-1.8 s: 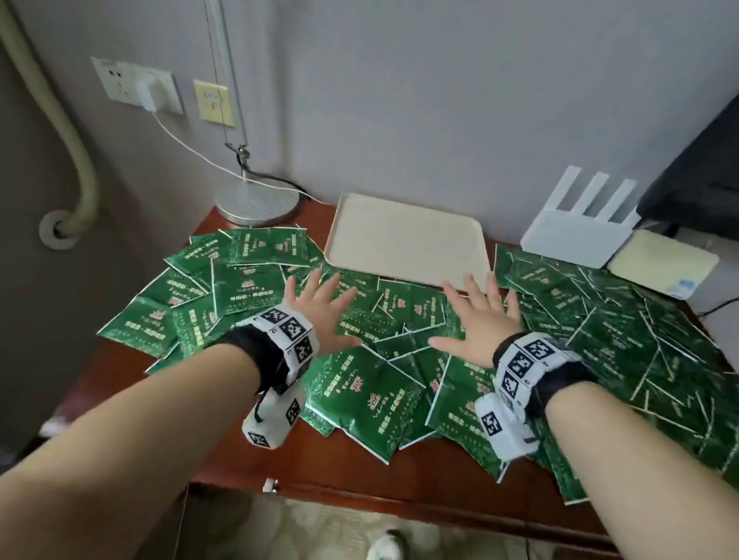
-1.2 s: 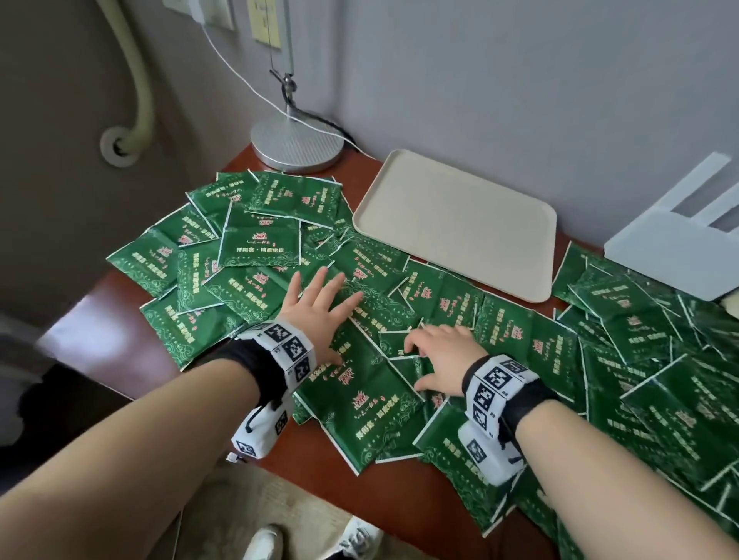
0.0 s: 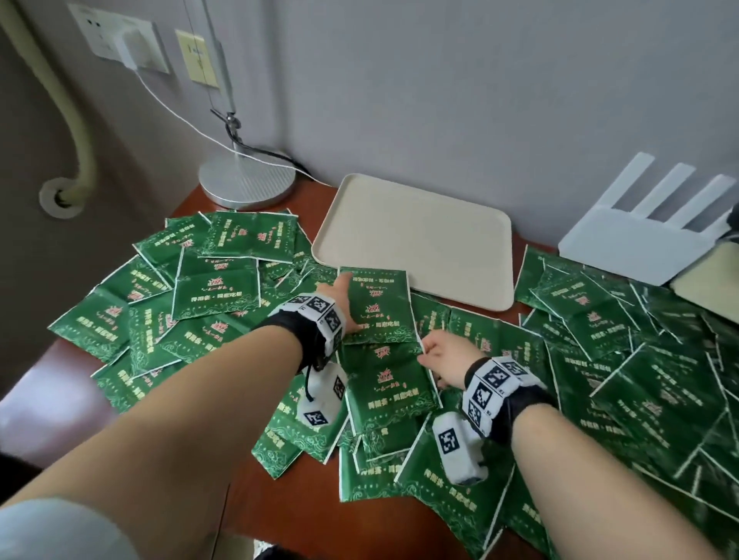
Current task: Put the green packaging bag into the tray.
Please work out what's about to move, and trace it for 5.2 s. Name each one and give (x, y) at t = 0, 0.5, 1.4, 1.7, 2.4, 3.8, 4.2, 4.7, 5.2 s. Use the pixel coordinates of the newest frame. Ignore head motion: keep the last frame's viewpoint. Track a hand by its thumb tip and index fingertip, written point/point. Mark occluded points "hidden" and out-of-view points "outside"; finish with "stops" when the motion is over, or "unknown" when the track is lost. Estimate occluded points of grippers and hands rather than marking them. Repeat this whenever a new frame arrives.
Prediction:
green packaging bag: (376, 307) (378, 307) (367, 295) (347, 307) (366, 283) (352, 248) stops
green packaging bag: (497, 343) (497, 343) (473, 347) (461, 343) (450, 316) (418, 269) stops
green packaging bag: (388, 383) (399, 383) (396, 402) stops
left hand: (361, 331)/(348, 276) (349, 325)/(354, 296) (341, 277)/(355, 237) (317, 290)/(338, 271) (336, 276)/(338, 273) (322, 241)/(320, 239) (321, 242)/(316, 242) (315, 237)/(314, 236) (290, 306)/(295, 273)
right hand: (417, 355)/(422, 355) (431, 352)/(433, 359) (502, 343)/(518, 320) (487, 339)/(488, 333) (473, 313)/(477, 297) (442, 263)/(444, 261) (444, 268)/(444, 266) (445, 269)/(451, 263) (385, 322)/(395, 294)

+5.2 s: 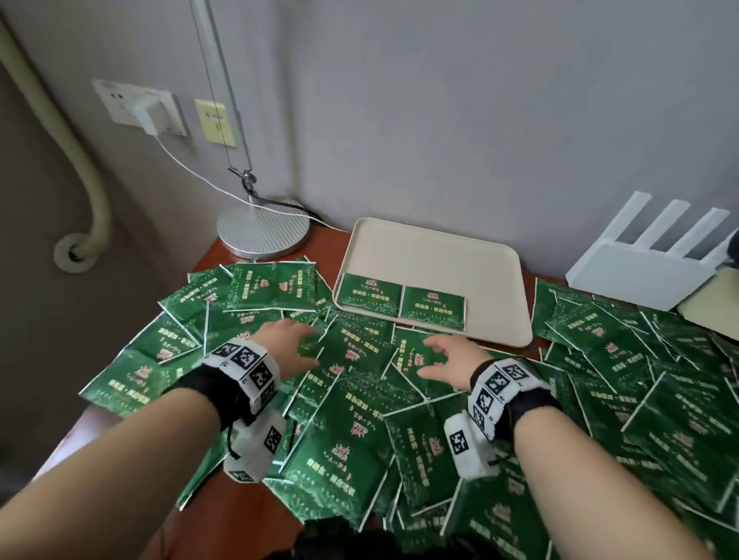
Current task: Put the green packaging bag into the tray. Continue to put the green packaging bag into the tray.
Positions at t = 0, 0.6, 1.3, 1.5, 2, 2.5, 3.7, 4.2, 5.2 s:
green packaging bag: (341, 448) (352, 432) (342, 367) (344, 372) (379, 368) (395, 368) (368, 262) (373, 267) (375, 265)
green packaging bag: (425, 448) (432, 447) (466, 355) (475, 389) (478, 398) (486, 381) (454, 271) (438, 277) (435, 277)
left hand: (323, 361)/(323, 326) (329, 446)/(318, 416) (321, 384)/(331, 352) (338, 388)/(339, 372) (349, 360)/(348, 364) (368, 371)/(370, 364) (353, 257)/(349, 257) (348, 261)/(345, 254) (348, 258)/(341, 250)
right hand: (416, 370)/(420, 339) (439, 417)/(438, 401) (498, 379)/(492, 344) (505, 398)/(499, 386) (504, 401)/(500, 384) (519, 382)/(524, 366) (475, 276)/(473, 276) (465, 280)/(466, 280) (466, 278)/(466, 274)

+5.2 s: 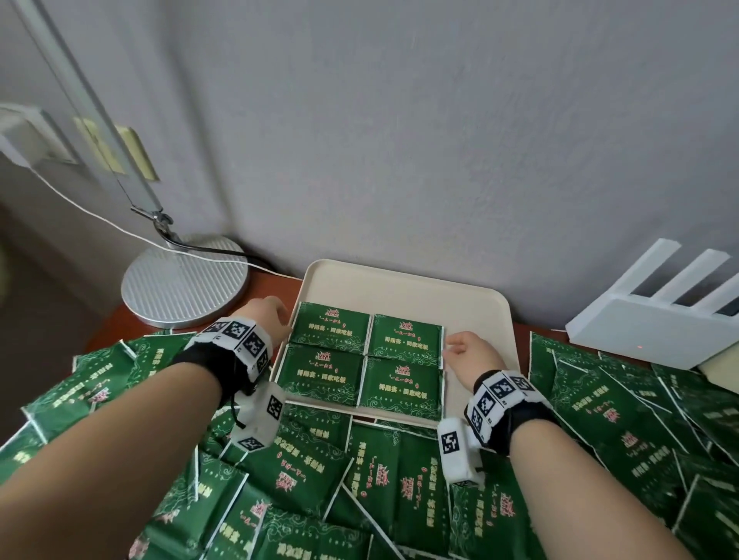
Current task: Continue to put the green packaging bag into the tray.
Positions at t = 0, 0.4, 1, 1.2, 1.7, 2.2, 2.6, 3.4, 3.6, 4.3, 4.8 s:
green packaging bag: (306, 540) (306, 540) (306, 540) (316, 556) (277, 498) (268, 471) (285, 466) (274, 467) (275, 466) (279, 458) (289, 372)
green packaging bag: (294, 468) (294, 468) (294, 468) (289, 468) (344, 489) (335, 512) (340, 508) (348, 477) (356, 467) (347, 461) (421, 379)
left hand: (291, 326)/(283, 313) (198, 479)/(203, 448) outside outside outside/(197, 541) (196, 524)/(208, 493) (212, 486)/(209, 496) (206, 477)/(208, 482) (209, 476)/(210, 474) (218, 481)/(226, 469) (242, 386)/(249, 378)
right hand: (445, 348)/(446, 339) (375, 473)/(377, 445) (326, 487)/(347, 432) (309, 494)/(333, 432) (383, 459)/(389, 412) outside/(359, 478) (378, 526)/(358, 480) (404, 470)/(394, 424) (393, 476)/(396, 432) (372, 482)/(382, 447) (454, 392)/(450, 375)

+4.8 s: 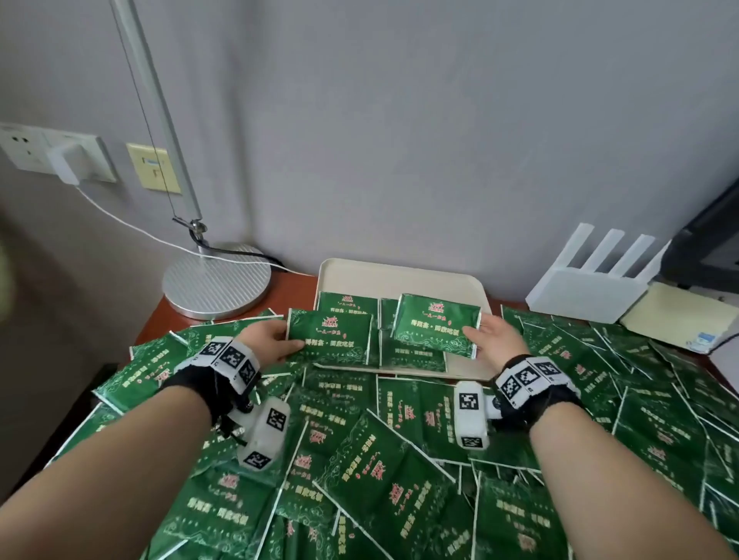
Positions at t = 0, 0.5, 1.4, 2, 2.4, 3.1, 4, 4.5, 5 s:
green packaging bag: (329, 337) (348, 272) (350, 277) stops
green packaging bag: (436, 323) (421, 282) (405, 289) stops
green packaging bag: (209, 408) (209, 408) (209, 408) (209, 408) (209, 408) (226, 424) (260, 434) (266, 413) (360, 397)
green packaging bag: (385, 485) (385, 485) (385, 485) (385, 485) (385, 485) (368, 434) (374, 391) (366, 392) (377, 396)
left hand: (303, 341)/(305, 338) (332, 274)/(326, 273) (325, 272)/(320, 272) (277, 317)/(273, 308) (240, 492)/(236, 426) (220, 458)/(174, 420) (222, 452)/(234, 415) (235, 416)/(229, 397) (335, 380)/(326, 373)
right hand: (461, 329)/(456, 320) (443, 282)/(440, 282) (433, 288)/(432, 284) (402, 322)/(400, 316) (399, 494)/(396, 425) (400, 424)/(402, 402) (400, 397)/(399, 381) (386, 397)/(392, 374) (381, 388)/(379, 378)

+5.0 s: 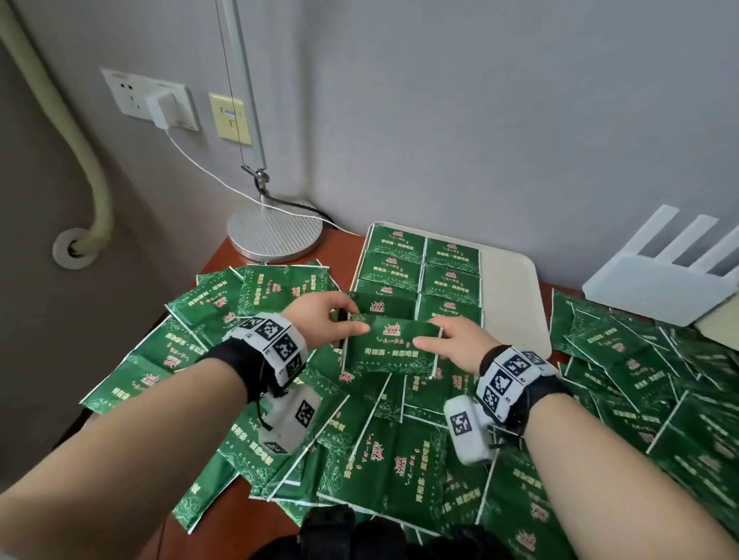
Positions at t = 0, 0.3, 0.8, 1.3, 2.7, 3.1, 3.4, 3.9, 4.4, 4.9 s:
green packaging bag: (390, 345) (428, 331) (485, 296) (510, 293) stops
green packaging bag: (406, 349) (443, 336) (574, 284) (523, 269) (509, 268) stops
green packaging bag: (436, 390) (436, 390) (436, 390) (436, 390) (436, 390) (436, 390) (436, 390) (436, 390) (457, 370) (493, 343)
green packaging bag: (541, 403) (541, 403) (541, 403) (541, 403) (541, 403) (541, 403) (541, 403) (527, 405) (549, 374) (568, 396)
left hand: (368, 322)/(360, 316) (388, 310)/(389, 306) (469, 286)/(454, 274) (482, 281)/(479, 281) (481, 273)/(476, 246) (459, 369)/(454, 338) (452, 410)/(448, 364) (444, 397)/(471, 358) (423, 379)/(453, 340) (468, 313)/(508, 324)
right hand: (411, 338)/(411, 331) (454, 338)/(455, 339) (602, 296)/(595, 298) (547, 269)/(541, 277) (552, 262)/(551, 260) (565, 367)/(560, 338) (554, 417)/(552, 370) (555, 388)/(546, 354) (592, 365)/(596, 348) (616, 388)/(608, 381)

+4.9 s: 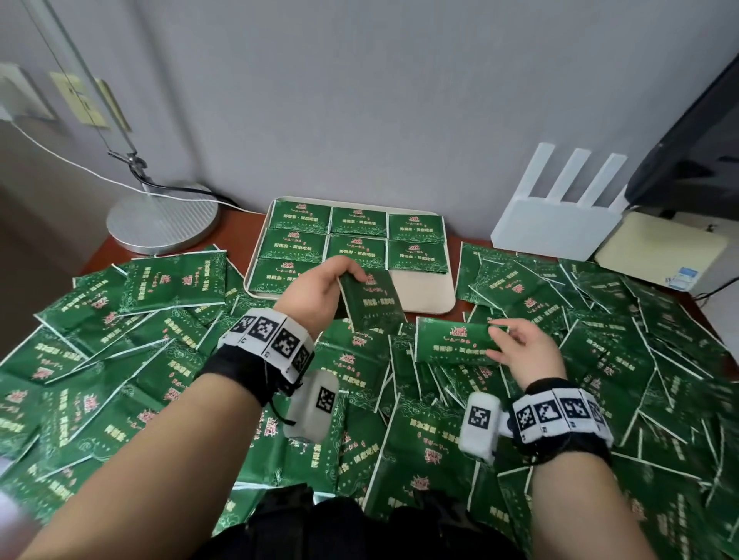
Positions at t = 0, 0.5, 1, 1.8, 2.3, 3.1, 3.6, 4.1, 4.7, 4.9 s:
green packaging bag: (372, 301) (344, 338) (350, 318) (372, 341) (373, 333) (291, 269) (283, 276) stops
green packaging bag: (460, 342) (451, 344) (428, 353) (407, 348) (414, 347) (429, 276) (424, 293) (423, 294) (418, 288) (418, 288)
left hand: (332, 275)/(366, 279) (311, 315)/(338, 327) (343, 313)/(342, 312) (366, 328)/(364, 326) (340, 339)/(352, 323) (263, 262)/(258, 256) (251, 272)/(248, 271) (252, 270)/(250, 269) (210, 310)/(205, 297) (193, 399)/(185, 354)
right hand: (493, 327)/(488, 321) (476, 355)/(480, 325) (458, 336)/(466, 346) (430, 341)/(433, 325) (441, 345)/(441, 336) (452, 272)/(453, 277) (452, 287)/(453, 286) (449, 289)/(454, 287) (411, 308)/(410, 300) (391, 387)/(389, 357)

